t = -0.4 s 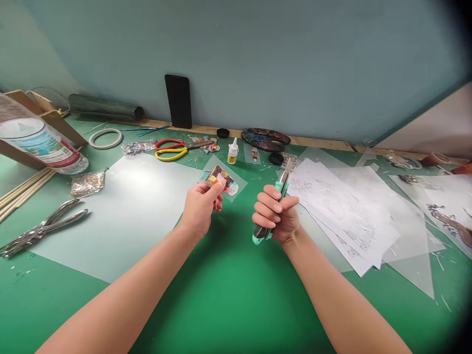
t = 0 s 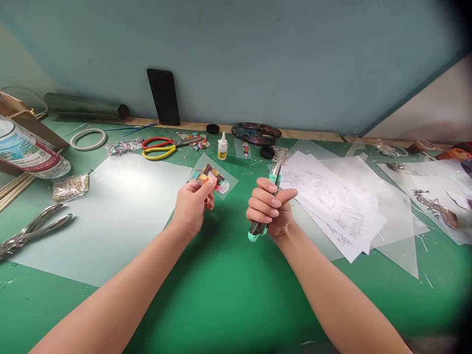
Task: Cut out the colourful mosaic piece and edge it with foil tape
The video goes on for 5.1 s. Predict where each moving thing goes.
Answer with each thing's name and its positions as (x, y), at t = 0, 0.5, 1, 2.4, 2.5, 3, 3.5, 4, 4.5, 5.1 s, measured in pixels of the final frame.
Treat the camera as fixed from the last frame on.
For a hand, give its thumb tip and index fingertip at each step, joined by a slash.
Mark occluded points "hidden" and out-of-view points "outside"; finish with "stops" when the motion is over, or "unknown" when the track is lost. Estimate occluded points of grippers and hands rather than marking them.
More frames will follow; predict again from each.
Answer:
colourful mosaic piece on clear plastic: (213, 178) (212, 178) (214, 181) (215, 181) (216, 181) (216, 182) (216, 182) (215, 181) (223, 174) (210, 177)
green and black utility knife: (266, 201) (261, 197) (262, 192) (263, 194) (263, 194) (263, 194) (261, 194) (255, 191) (255, 190) (249, 189)
left hand: (217, 179)/(207, 192) (216, 179)/(206, 193) (217, 180)/(211, 192) (218, 182)/(213, 194) (218, 182)/(213, 194) (218, 182)/(213, 194) (218, 181)/(212, 194) (219, 182)/(216, 193) (224, 182)/(223, 201) (222, 179)/(220, 189)
right hand: (283, 190)/(270, 195) (258, 190)/(261, 188) (259, 180)/(265, 184) (276, 175)/(269, 182) (273, 176)/(268, 182) (270, 174)/(269, 183) (258, 188)/(264, 181) (241, 182)/(243, 183) (237, 184)/(243, 186) (236, 182)/(242, 180)

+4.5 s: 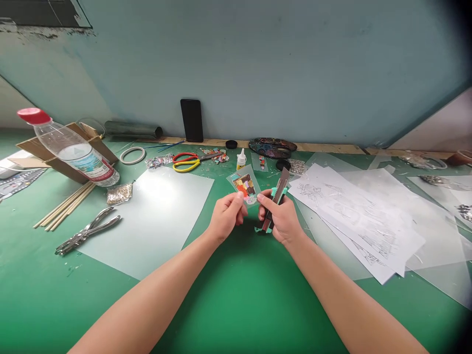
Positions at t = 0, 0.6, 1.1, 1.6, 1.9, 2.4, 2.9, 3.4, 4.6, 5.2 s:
colourful mosaic piece on clear plastic: (245, 185) (232, 188) (231, 187) (232, 187) (231, 186) (229, 182) (221, 116) (202, 107) (214, 118) (225, 122)
green and black utility knife: (274, 201) (269, 199) (267, 201) (272, 203) (276, 205) (280, 195) (261, 134) (256, 145) (257, 151) (263, 149)
left hand: (247, 193)/(244, 210) (244, 190)/(241, 199) (242, 188)/(239, 196) (245, 193)/(239, 203) (242, 194)/(237, 204) (240, 186)/(238, 200) (236, 136)/(227, 156) (224, 113)/(214, 142) (245, 124)/(226, 158) (249, 133)/(231, 161)
right hand: (257, 195)/(262, 197) (256, 193)/(261, 191) (254, 195)/(264, 191) (257, 199)/(265, 199) (262, 197)/(268, 188) (264, 183)/(271, 189) (239, 131)/(253, 160) (247, 152)/(243, 145) (255, 152)/(248, 165) (259, 151)/(251, 165)

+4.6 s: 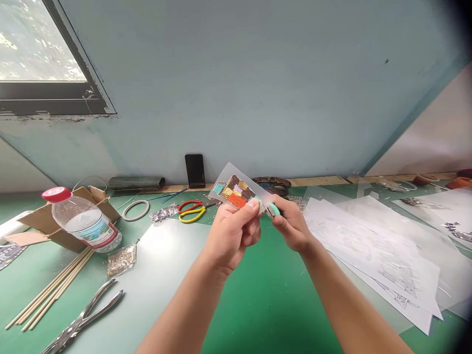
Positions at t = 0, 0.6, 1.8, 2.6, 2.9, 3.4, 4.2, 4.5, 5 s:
colourful mosaic piece on clear plastic: (238, 192) (247, 194) hidden hidden (236, 188) (247, 190) (258, 196) (246, 206) (252, 214)
green and black utility knife: (272, 209) (276, 205) (311, 191) (310, 192) (299, 199) (288, 202) (288, 196) (280, 208) (286, 205)
right hand: (274, 215)/(264, 219) (275, 211)/(266, 219) (331, 168)/(303, 184) (330, 169)/(302, 184) (286, 188)/(275, 198) (264, 202)/(268, 218) (269, 197)/(273, 207) (260, 212)/(268, 224) (264, 207)/(264, 216)

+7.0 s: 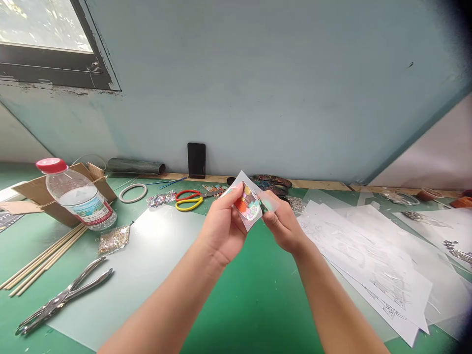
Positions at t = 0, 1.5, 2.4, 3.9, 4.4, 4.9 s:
colourful mosaic piece on clear plastic: (247, 202) (244, 213) (244, 212) (232, 257) (233, 263) (233, 265)
green and black utility knife: (265, 205) (267, 203) (290, 195) (265, 251) (256, 262) (256, 262)
clear plastic offcut strip: hidden (273, 222) (266, 217) hidden (280, 243) (280, 243)
left hand: (243, 184)/(247, 187) (258, 190)/(250, 201) (256, 190)/(247, 201) (240, 241)/(235, 253) (241, 245)/(237, 255) (242, 249)/(235, 256)
right hand: (263, 211)/(251, 213) (257, 210)/(254, 207) (293, 188)/(280, 193) (263, 260)/(258, 243) (251, 270)/(245, 257) (250, 270)/(247, 261)

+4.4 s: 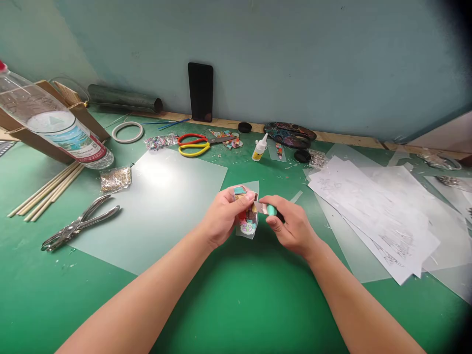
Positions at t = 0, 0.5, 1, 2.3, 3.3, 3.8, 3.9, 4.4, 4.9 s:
colourful mosaic piece on clear plastic: (247, 209) (247, 212) (249, 217) (248, 208) (254, 222) (255, 216) (254, 214) (253, 210) (256, 207)
green and black utility knife: (271, 210) (271, 211) (274, 208) (278, 206) (280, 207) (287, 203) (283, 206) (300, 199) (286, 216)
left hand: (260, 192)/(250, 202) (261, 196)/(249, 203) (264, 199)/(255, 209) (261, 195)/(252, 203) (268, 205)/(259, 213) (270, 199)/(261, 207) (268, 197)/(260, 206) (268, 203)/(261, 204) (269, 210)/(264, 212)
right hand: (266, 218)/(258, 205) (265, 217)/(259, 209) (269, 214)/(263, 208) (274, 212)/(269, 201) (277, 215)/(269, 207) (281, 208)/(275, 201) (277, 212)/(271, 205) (287, 202)/(283, 195) (272, 210)/(269, 214)

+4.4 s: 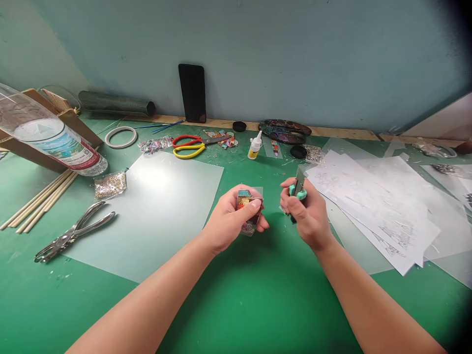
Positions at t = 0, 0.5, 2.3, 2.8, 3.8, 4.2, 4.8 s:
colourful mosaic piece on clear plastic: (249, 208) (253, 205) (275, 199) (290, 194) (292, 185) (293, 186) (296, 185)
green and black utility knife: (296, 194) (284, 212) hidden (247, 197) (264, 206) (265, 208) (268, 208)
left hand: (264, 200)/(258, 202) (266, 208)/(261, 210) (265, 200)/(250, 208) (265, 217)/(255, 195) (262, 215)/(272, 192) stops
right hand: (284, 198)/(279, 191) (269, 207)/(266, 211) unknown

